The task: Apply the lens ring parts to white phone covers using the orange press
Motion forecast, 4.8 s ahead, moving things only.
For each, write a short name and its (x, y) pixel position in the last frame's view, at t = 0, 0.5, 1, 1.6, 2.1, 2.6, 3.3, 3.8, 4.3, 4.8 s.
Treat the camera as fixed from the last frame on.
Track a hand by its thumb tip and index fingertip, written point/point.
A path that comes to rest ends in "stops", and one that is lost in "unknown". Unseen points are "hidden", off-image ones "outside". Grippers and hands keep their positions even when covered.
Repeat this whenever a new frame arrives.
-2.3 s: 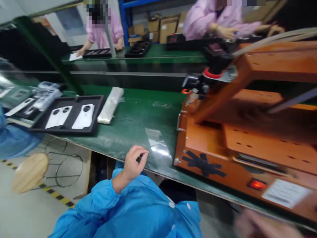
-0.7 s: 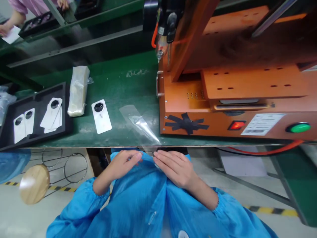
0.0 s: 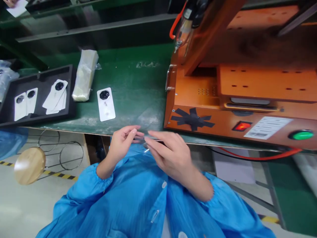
white phone cover with black lens ring: (106, 104) (106, 104) (106, 104) (106, 104) (106, 104) (106, 104) (128, 127) stops
clear plastic film sheet: (146, 138) (139, 129) hidden hidden hidden hidden hidden hidden hidden hidden
small clear lens film: hidden hidden (132, 132) (126, 127) (120, 130) (124, 124) (123, 116) stops
left hand: (138, 129)/(141, 128) (130, 144)/(136, 143) (100, 151)/(105, 149) (93, 142)/(92, 147) (116, 131)/(117, 133) (113, 122)/(113, 118) (137, 146)/(130, 130) stops
right hand: (151, 147)/(145, 141) (135, 140)/(131, 139) (136, 131)/(136, 132) (131, 126)/(136, 126) (126, 130)/(127, 121) (129, 126)/(130, 130) (126, 112)/(128, 117) stops

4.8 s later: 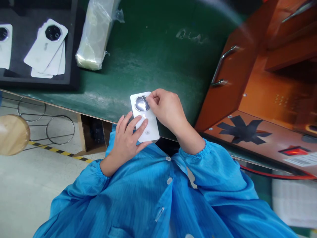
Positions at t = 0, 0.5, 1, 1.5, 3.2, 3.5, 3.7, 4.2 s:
white phone cover with black lens ring: (145, 117) (144, 117) (174, 156) outside hidden outside outside outside
white phone cover with black lens ring: hidden hidden hidden hidden (179, 124) (220, 160) (215, 157) (196, 155)
left hand: (152, 142)/(148, 121) (151, 143)/(146, 121) (183, 113)/(184, 105) outside (177, 128)/(172, 130) (212, 152)/(207, 154) (211, 148)/(205, 150) (204, 137)/(202, 140)
right hand: (149, 98)/(149, 102) (155, 106)/(154, 99) (189, 167)/(182, 158) outside unknown

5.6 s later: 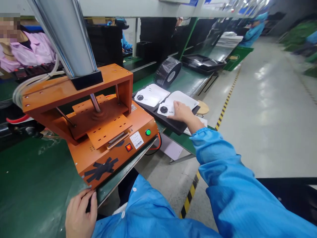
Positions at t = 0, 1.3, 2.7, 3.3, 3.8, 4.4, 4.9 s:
white phone cover with black lens ring: hidden outside (37, 234) (32, 236) stops
clear plastic film sheet: hidden hidden (76, 207) (75, 200) (83, 192) (78, 194) (78, 194)
small clear lens film: hidden hidden hidden hidden hidden (84, 218) (66, 226)
left hand: (94, 194)/(94, 192) outside outside (92, 218)/(86, 209) (89, 215)/(87, 220) (99, 223)/(84, 189) outside/(51, 235)
right hand: (167, 115)/(172, 102) outside (105, 211)/(86, 212) (117, 202)/(99, 203) (87, 219)/(86, 215) (88, 211)/(90, 216) (66, 220)/(74, 221)

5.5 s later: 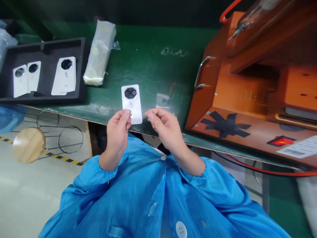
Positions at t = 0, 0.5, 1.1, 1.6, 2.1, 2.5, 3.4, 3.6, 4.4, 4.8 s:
white phone cover with black lens ring: (132, 104) (133, 105) (141, 118) (141, 118) (141, 118) (140, 118) (140, 118) (140, 118) (238, 117) outside
small clear lens film: (142, 115) (150, 100) (138, 106) (139, 106) (140, 107) (139, 107) (139, 106) (138, 107) hidden hidden
left hand: (130, 109)/(131, 115) (138, 125)/(135, 111) (142, 140)/(143, 127) (141, 139)/(143, 127) (141, 139)/(142, 126) (142, 139)/(141, 126) (141, 139)/(142, 126) (141, 139)/(142, 126) (243, 103)/(230, 98) outside
right hand: (147, 112)/(145, 117) (150, 97)/(154, 105) (138, 105)/(145, 110) (144, 103)/(146, 107) (145, 103)/(146, 107) (146, 103)/(145, 107) (145, 103)/(145, 102) (148, 102)/(144, 97) unknown

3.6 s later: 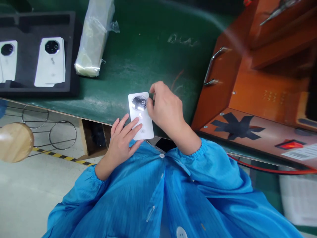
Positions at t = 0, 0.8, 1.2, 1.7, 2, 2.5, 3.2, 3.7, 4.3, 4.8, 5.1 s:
white phone cover with black lens ring: hidden hidden hidden hidden outside (213, 159) (203, 158) (222, 152) (233, 155) (250, 158) (238, 150)
white phone cover with black lens ring: (141, 116) (268, 120) outside outside outside outside outside outside outside hidden hidden
left hand: (142, 139)/(143, 125) (276, 106)/(254, 98) unknown

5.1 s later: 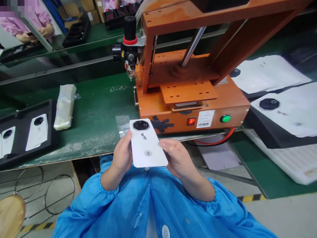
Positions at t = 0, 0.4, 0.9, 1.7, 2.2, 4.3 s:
white phone cover with black lens ring: (147, 142) (146, 142) (143, 142) (149, 145) (149, 148) hidden
left hand: (135, 128)/(141, 135) (131, 125)/(141, 132) (128, 126)/(140, 132) (141, 142)/(141, 125) (156, 165)/(143, 131) unknown
right hand: (157, 142)/(160, 158) (156, 142)/(160, 158) (154, 143)/(156, 159) (153, 144)/(154, 150) (153, 142)/(151, 148) (140, 154)/(133, 155)

